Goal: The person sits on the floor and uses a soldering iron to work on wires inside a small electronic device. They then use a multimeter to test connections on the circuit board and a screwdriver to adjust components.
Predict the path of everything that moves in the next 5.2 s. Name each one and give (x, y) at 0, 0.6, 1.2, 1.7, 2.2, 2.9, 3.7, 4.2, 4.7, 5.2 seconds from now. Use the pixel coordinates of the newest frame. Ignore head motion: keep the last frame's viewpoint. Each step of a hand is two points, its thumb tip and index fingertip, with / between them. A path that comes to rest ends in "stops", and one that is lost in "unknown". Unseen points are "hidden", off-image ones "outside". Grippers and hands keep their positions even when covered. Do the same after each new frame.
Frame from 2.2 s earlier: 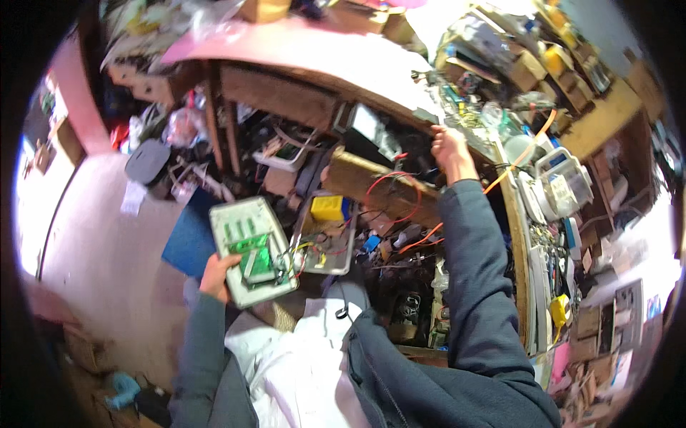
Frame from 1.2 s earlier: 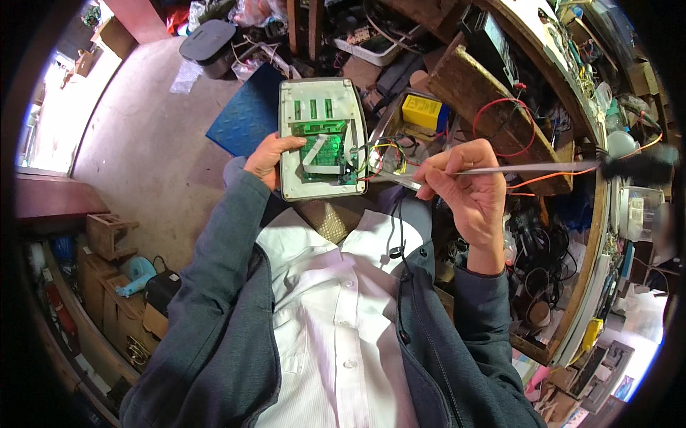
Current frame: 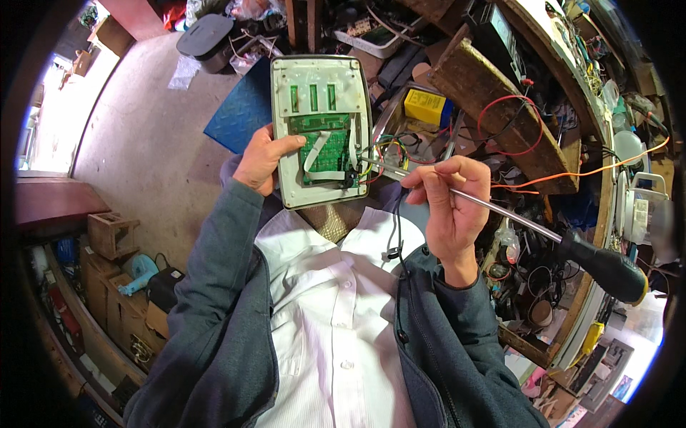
long screwdriver with black handle: (520, 219) (519, 217) (518, 216) (514, 145) (512, 109) (500, 92) (491, 80) (491, 78) (505, 85) (490, 83)
right hand: (428, 176)/(441, 163) (427, 174)/(441, 162) (420, 173)/(432, 161) (423, 131)/(444, 99) (579, 108)/(543, 50) (526, 81)/(585, 54) (543, 83)/(601, 52) (550, 84)/(604, 48) (564, 81)/(613, 43) (488, 55)/(534, 9)

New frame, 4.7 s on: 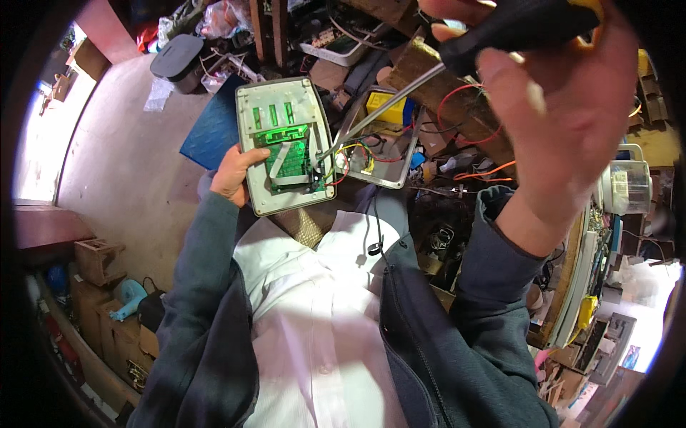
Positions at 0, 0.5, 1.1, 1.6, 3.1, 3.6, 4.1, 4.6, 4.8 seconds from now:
long screwdriver with black handle: (437, 70) (418, 69) (424, 57) (452, 69) (460, 76) (456, 102) (458, 119) (440, 108) (442, 103)
right hand: (494, 54)/(546, 8) (409, 43)/outside (380, 82)/(391, 54) (379, 105)/(387, 92) (394, 97)/(404, 87) (383, 130)/(394, 119) (373, 148)/(378, 125) (540, 89)/(542, 16) (548, 83)/(568, 21)

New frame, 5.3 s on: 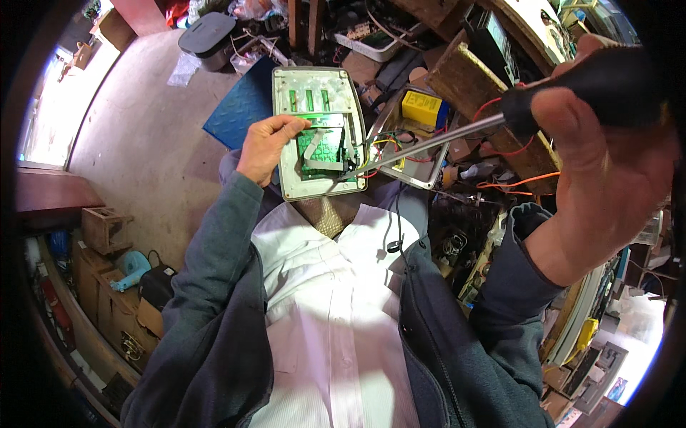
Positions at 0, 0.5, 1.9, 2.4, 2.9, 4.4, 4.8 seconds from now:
long screwdriver with black handle: (493, 121) (486, 114) (488, 92) (516, 97) (495, 81) (548, 116) (548, 143)
right hand: (578, 100)/(595, 50) (564, 92)/(583, 48) (423, 120)/(432, 102) (464, 109)/(471, 89) (467, 75)/(477, 70) (542, 113)/(541, 101) (336, 122)/(329, 111)

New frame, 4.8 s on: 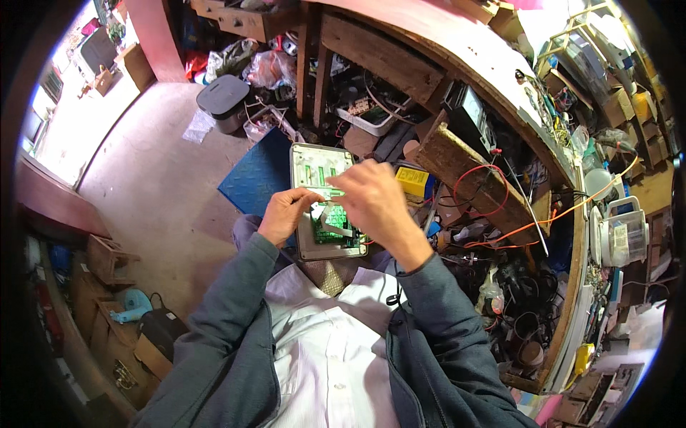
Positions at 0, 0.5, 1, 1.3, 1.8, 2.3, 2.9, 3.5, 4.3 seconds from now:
white device cover with green circuit boards: (325, 201) (319, 205) (319, 203) (324, 202) (323, 204) (320, 205) (319, 204) (320, 206) (321, 224)
small green circuit board with wires: hidden hidden hidden hidden hidden hidden (351, 231) (366, 218) (370, 216)
left hand: (312, 196)/(318, 201) (303, 195)/(307, 200) (300, 191)/(304, 200) (308, 198)/(312, 196) (309, 205)/(315, 200) (306, 205)/(311, 199) (300, 202)/(312, 197) (305, 203)/(318, 198) (309, 210)/(303, 170)
right hand: (341, 196)/(336, 187) (313, 203)/(315, 197) (311, 198)/(314, 194) (337, 185)/(337, 182) (498, 84)/(497, 85) (519, 81)/(517, 79) (368, 238)/(377, 220) (363, 229)/(365, 205) (375, 210)/(380, 213)

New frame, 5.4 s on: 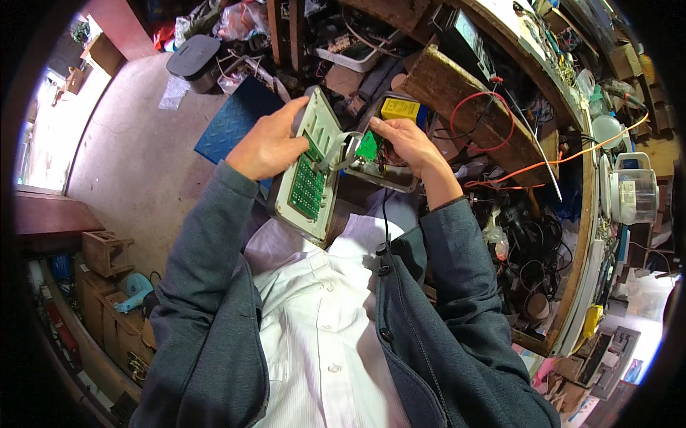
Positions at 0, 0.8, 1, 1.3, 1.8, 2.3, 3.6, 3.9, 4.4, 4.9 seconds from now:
white device cover with green circuit boards: (310, 166) (308, 156) (306, 158) (306, 165) (300, 172) (293, 175) (318, 170) stops
small green circuit board with wires: (367, 148) (359, 155) (357, 163) (354, 181) (358, 184) (355, 183) (335, 189) stops
left hand: (303, 140)/(307, 98) (294, 137)/(292, 96) (289, 145)/(285, 103) (286, 157)/(280, 112) (277, 167)/(278, 124) (269, 174)/(270, 132) (324, 180)/(314, 180) (323, 179)/(316, 178) (327, 185)/(320, 184) (334, 187)/(321, 184)
right hand: (372, 120)/(377, 143) (366, 145)/(374, 148) (367, 168)/(373, 166) (361, 194)/(368, 185) (364, 199)/(374, 195) (366, 194)/(357, 193) (341, 195)/(340, 191) (342, 193)/(341, 191) (341, 185)/(348, 193) (347, 183)/(343, 190)

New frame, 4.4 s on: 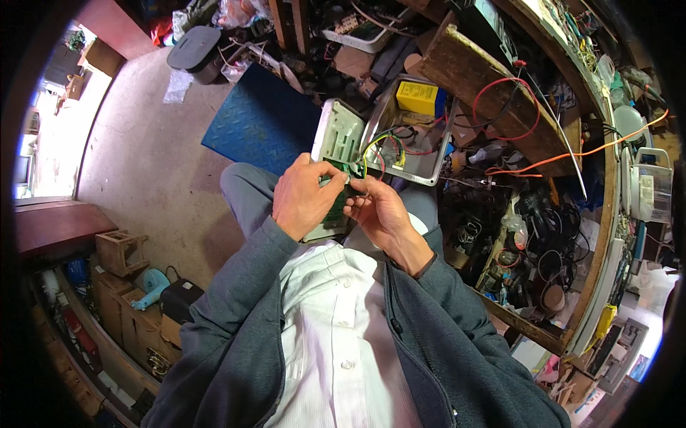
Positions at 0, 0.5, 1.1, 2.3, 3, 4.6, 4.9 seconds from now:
right hand: (356, 178)/(363, 186) (362, 175)/(358, 182) (376, 172)/(359, 180) (367, 172)/(375, 178) (366, 183)/(372, 187) (417, 178)/(420, 183) (473, 146)/(471, 153)

